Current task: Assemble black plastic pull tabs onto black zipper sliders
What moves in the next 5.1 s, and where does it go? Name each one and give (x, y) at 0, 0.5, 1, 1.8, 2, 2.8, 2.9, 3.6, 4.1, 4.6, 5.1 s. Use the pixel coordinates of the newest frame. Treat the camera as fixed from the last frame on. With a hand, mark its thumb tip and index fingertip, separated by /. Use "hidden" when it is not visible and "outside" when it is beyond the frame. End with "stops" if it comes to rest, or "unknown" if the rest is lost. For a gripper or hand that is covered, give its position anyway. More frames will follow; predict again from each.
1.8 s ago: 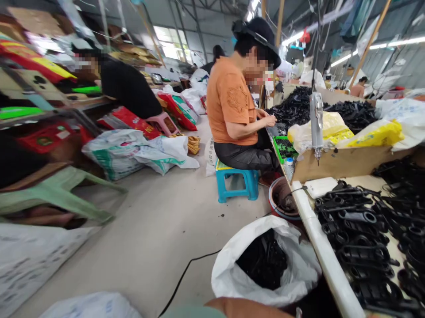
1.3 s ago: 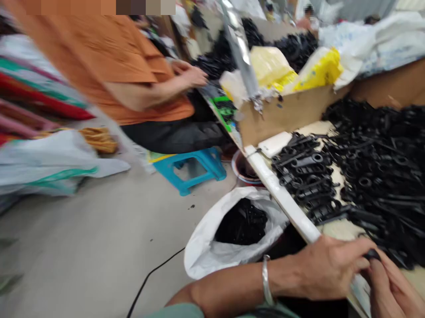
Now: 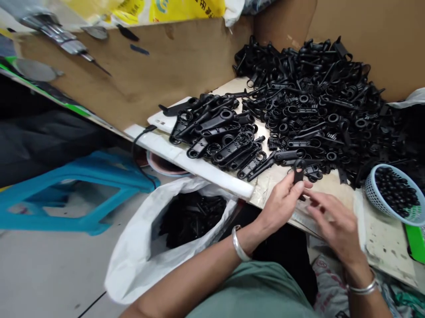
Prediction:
black plastic pull tab: (298, 178) (296, 189) (302, 191) (302, 198) (307, 208) (206, 102) hidden hidden hidden hidden hidden
small black plastic ring: hidden hidden (316, 185) (307, 196) (313, 207) hidden hidden hidden hidden hidden hidden
black plastic pull tab: hidden hidden hidden hidden hidden hidden hidden (305, 170) (292, 189) (291, 193) (291, 193)
small black plastic ring: hidden hidden hidden hidden hidden (314, 183) (314, 183) (314, 183) (317, 187) (318, 192) (332, 199)
black plastic pull tab: hidden hidden hidden (303, 172) (303, 172) (303, 172) (303, 172) (350, 193) hidden hidden hidden
left hand: (306, 181)/(310, 180) (309, 194)/(307, 179) (309, 200)/(314, 177) (308, 208)/(310, 189) (308, 213)/(314, 191) (215, 114)/(220, 101) (220, 118)/(224, 101) (296, 180)/(297, 181) (299, 193)/(301, 194) (300, 204)/(298, 178) (299, 209)/(298, 179)
right hand: (314, 202)/(310, 187) (329, 161)/(326, 155) (318, 193)/(319, 177) (312, 206)/(310, 192) unknown

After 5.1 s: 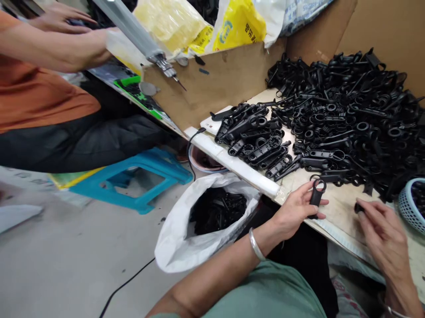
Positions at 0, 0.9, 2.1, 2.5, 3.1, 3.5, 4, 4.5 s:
black plastic pull tab: (316, 196) (317, 198) (330, 206) (309, 187) (244, 108) hidden hidden hidden
small black plastic ring: (359, 208) (349, 201) (336, 205) (312, 185) hidden hidden hidden hidden
black plastic pull tab: hidden hidden (320, 175) (320, 175) (320, 175) (320, 175) (320, 175) (328, 187)
left hand: (324, 211)/(323, 183) (325, 208)/(328, 186) (333, 215)/(341, 197) (304, 193)/(313, 178) (245, 103)/(243, 104) (268, 135)/(276, 129) (290, 184)/(299, 180) (280, 173)/(290, 176)
right hand: (358, 215)/(354, 202) (347, 209)/(351, 194) unknown

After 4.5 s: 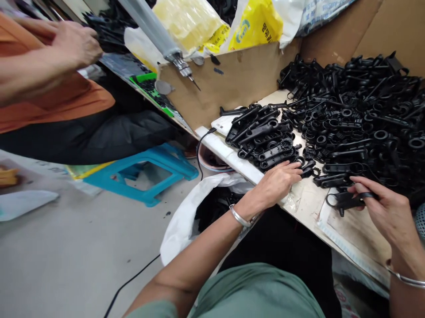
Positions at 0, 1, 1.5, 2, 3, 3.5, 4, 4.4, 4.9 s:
black plastic pull tab: (345, 201) (335, 199) stops
black plastic pull tab: (304, 168) (297, 171) (293, 150) (299, 165) hidden hidden (321, 200) (327, 204) (327, 213)
small black plastic ring: hidden hidden hidden (324, 175) hidden hidden (345, 215) (335, 199) (336, 209)
left hand: (291, 179)/(301, 182) (287, 178)/(295, 173) (291, 158)/(299, 157) (298, 172)/(305, 168) unknown
right hand: (356, 185)/(350, 178) (325, 177)/(323, 170) (317, 169)/(316, 167) (322, 171)/(322, 169) unknown

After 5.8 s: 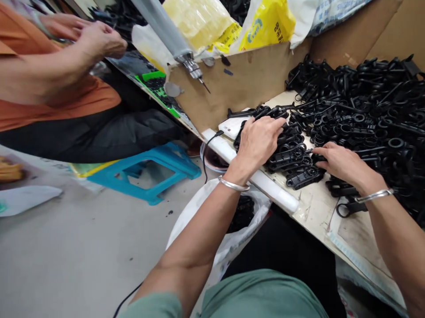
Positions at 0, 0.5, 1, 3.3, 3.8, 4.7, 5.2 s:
black plastic pull tab: (352, 208) (352, 208) (352, 208) (352, 243) (372, 267) (271, 115) hidden
small black plastic ring: hidden (335, 154) (386, 230) (356, 239) (378, 265) hidden hidden
small black plastic ring: hidden hidden hidden (382, 232) (382, 232) (382, 232) (391, 245)
left hand: (280, 126)/(285, 123) (315, 178)/(320, 177) (336, 202)/(333, 204) (357, 263)/(373, 248) (371, 281)/(379, 246) (281, 120)/(279, 108) (369, 199)/(364, 203)
right hand: (318, 162)/(312, 152) (333, 160)/(328, 152) (381, 234)/(376, 220) (361, 251)/(359, 238) unknown

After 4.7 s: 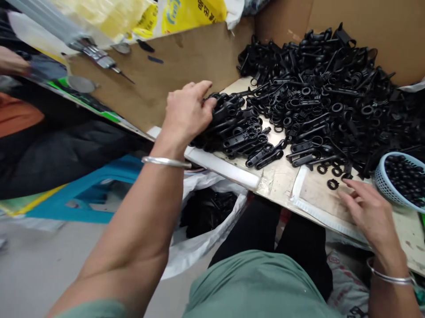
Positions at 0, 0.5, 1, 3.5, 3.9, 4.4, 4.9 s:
black plastic pull tab: (303, 160) (306, 155) (324, 166) hidden hidden hidden hidden
small black plastic ring: (333, 184) (341, 195) (350, 196) hidden hidden hidden hidden
black plastic pull tab: hidden hidden hidden (305, 159) (316, 166) (307, 174) (310, 188)
left hand: (222, 101)/(219, 89) (322, 162)/(320, 167) (332, 174)/(325, 168) unknown
right hand: (341, 191)/(341, 182) (346, 193)/(337, 188) (346, 195)/(343, 188) (320, 162)/(321, 153) (326, 158)/(324, 154) (326, 172)/(321, 165) (328, 192)/(323, 183)

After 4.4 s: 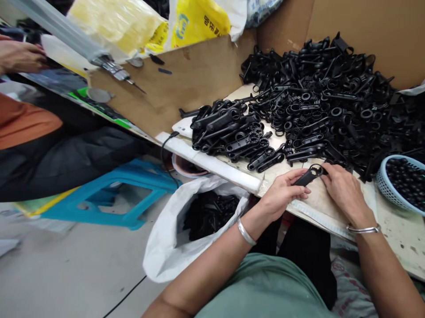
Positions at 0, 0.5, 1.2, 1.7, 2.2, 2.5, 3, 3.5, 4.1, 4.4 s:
black plastic pull tab: (307, 177) (310, 191) (308, 193) (312, 194) (314, 199) (323, 209) (268, 175) hidden hidden hidden
small black plastic ring: hidden (333, 194) (325, 186) (319, 188) (321, 194) (332, 207) hidden hidden hidden hidden
black plastic pull tab: hidden hidden hidden hidden hidden (301, 156) (301, 156) (301, 156) (317, 160) (317, 183)
small black plastic ring: hidden (314, 172) (314, 172) (314, 172) (314, 172) (314, 172) (314, 172) (327, 184) (342, 196) (350, 192)
left hand: (310, 191)/(311, 171) (312, 195)/(312, 184) (316, 210)/(314, 185) (320, 212)/(326, 183) (317, 208)/(324, 187) (324, 217)/(330, 193) (272, 180)/(286, 165) (280, 157)/(287, 159) (313, 167)/(313, 170) (328, 193)/(332, 178)
right hand: (327, 174)/(322, 168) (329, 195)/(324, 186) (324, 189)/(320, 186) (317, 193)/(320, 185) (320, 201)/(324, 192) (327, 211)/(324, 197) (317, 182)/(315, 172) (326, 184)/(321, 179) (345, 199)/(338, 193) (350, 197)/(349, 184)

